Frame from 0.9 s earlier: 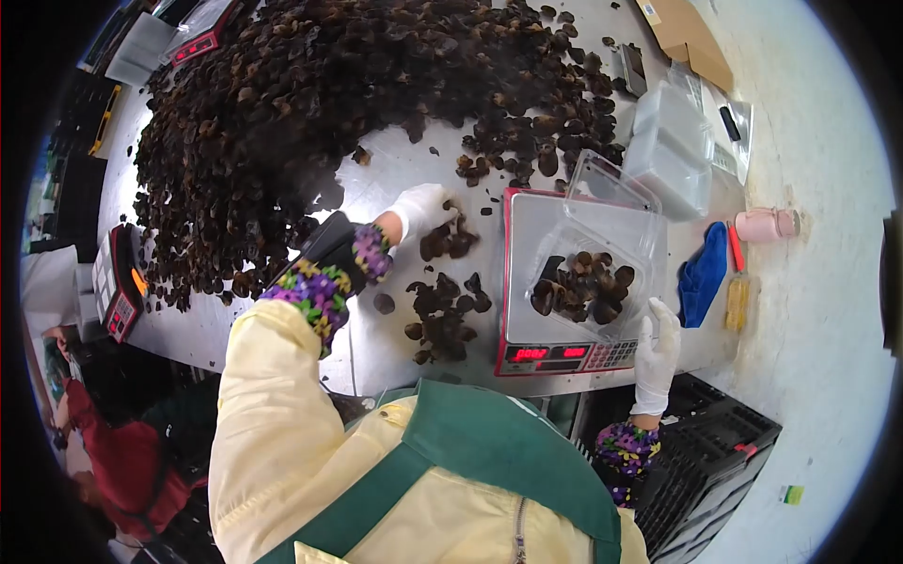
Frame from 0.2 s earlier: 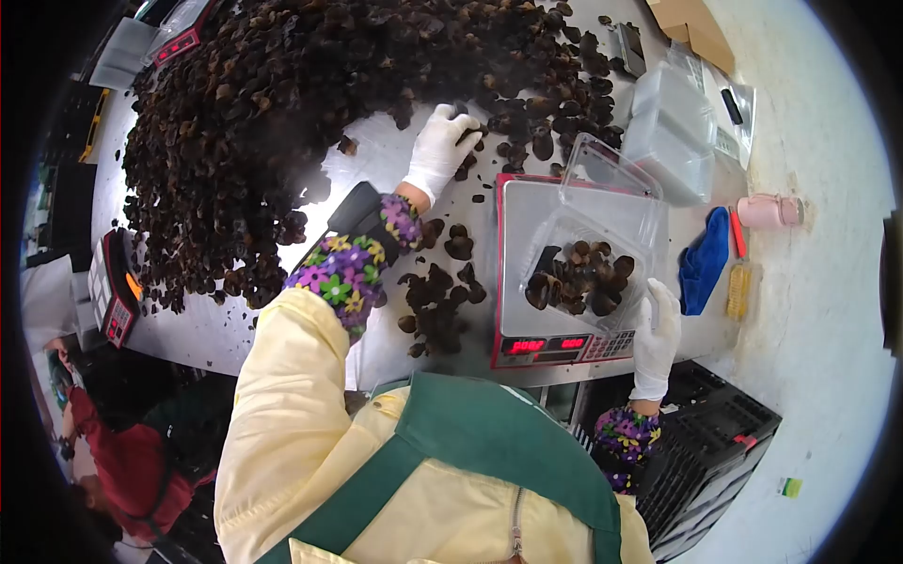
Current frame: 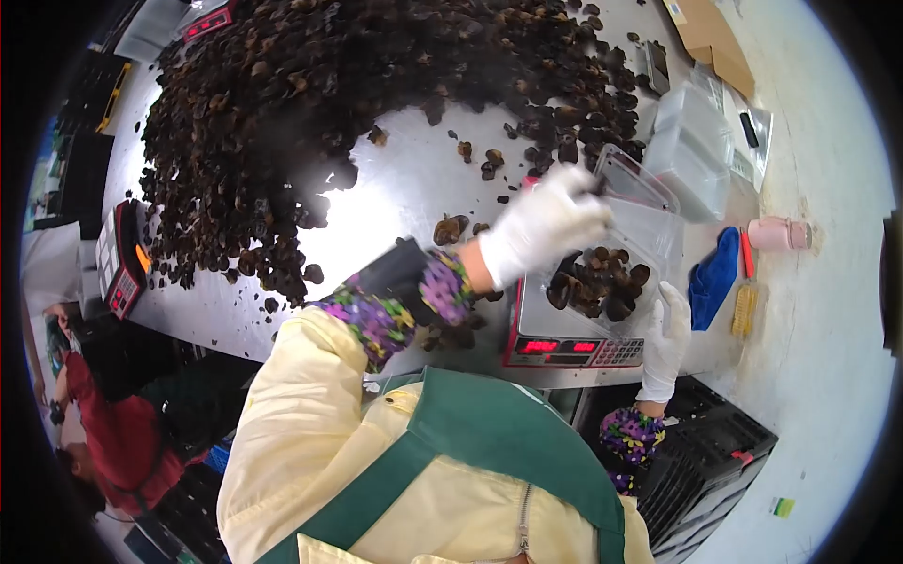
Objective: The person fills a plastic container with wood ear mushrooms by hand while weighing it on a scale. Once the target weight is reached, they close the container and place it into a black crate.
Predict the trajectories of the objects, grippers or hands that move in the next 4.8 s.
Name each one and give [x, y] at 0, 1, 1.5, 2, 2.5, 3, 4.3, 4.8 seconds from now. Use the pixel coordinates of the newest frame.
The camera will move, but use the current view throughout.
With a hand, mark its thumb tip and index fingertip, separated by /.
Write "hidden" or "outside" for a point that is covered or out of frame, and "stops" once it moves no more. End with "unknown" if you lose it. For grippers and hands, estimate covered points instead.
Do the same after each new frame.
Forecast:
small handful of wood ear mushrooms: hidden [553, 125] [459, 141] [434, 159] [454, 152] [580, 238] hidden hidden
small cluster of wood ear mushrooms: [454, 230] [454, 230] [454, 230] [454, 230] [454, 230] [454, 230] [471, 245] hidden
left hand: [595, 228]/[599, 214] [544, 131]/[555, 107] [457, 137]/[455, 133] [429, 172]/[423, 146] [454, 163]/[454, 153] [563, 248]/[569, 236] [479, 241]/[479, 235] [512, 219]/[511, 201]
right hand: [658, 305]/[664, 286] [672, 307]/[677, 290] [671, 303]/[676, 286] [674, 313]/[678, 295] [673, 315]/[677, 297] [667, 306]/[671, 286] [669, 302]/[672, 284] [676, 329]/[682, 309]

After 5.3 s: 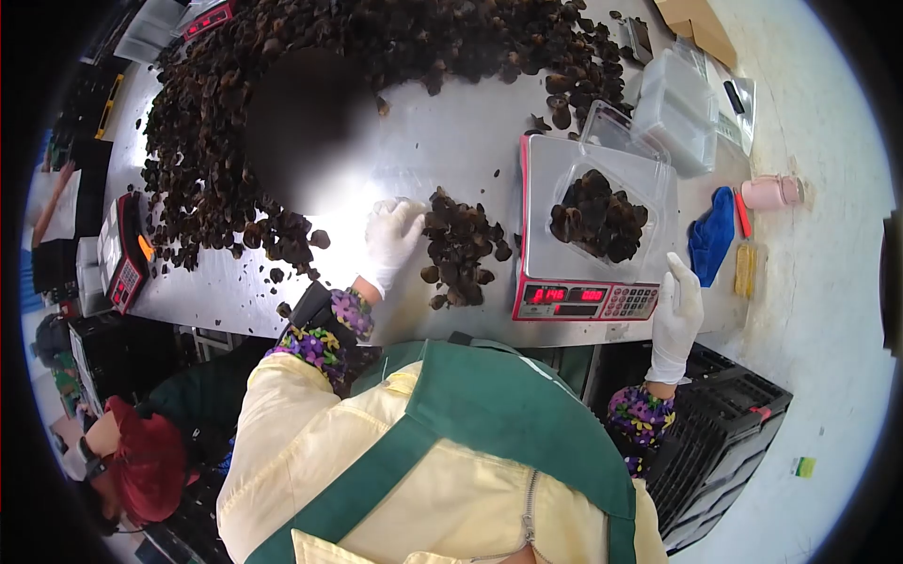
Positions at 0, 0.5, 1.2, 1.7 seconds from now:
left hand: [428, 217]/[427, 205] [469, 219]/[470, 218] [452, 214]/[464, 204] [431, 216]/[411, 182]
right hand: [669, 276]/[673, 256] [659, 284]/[664, 262] [661, 302]/[665, 282] [504, 345]/[524, 291]

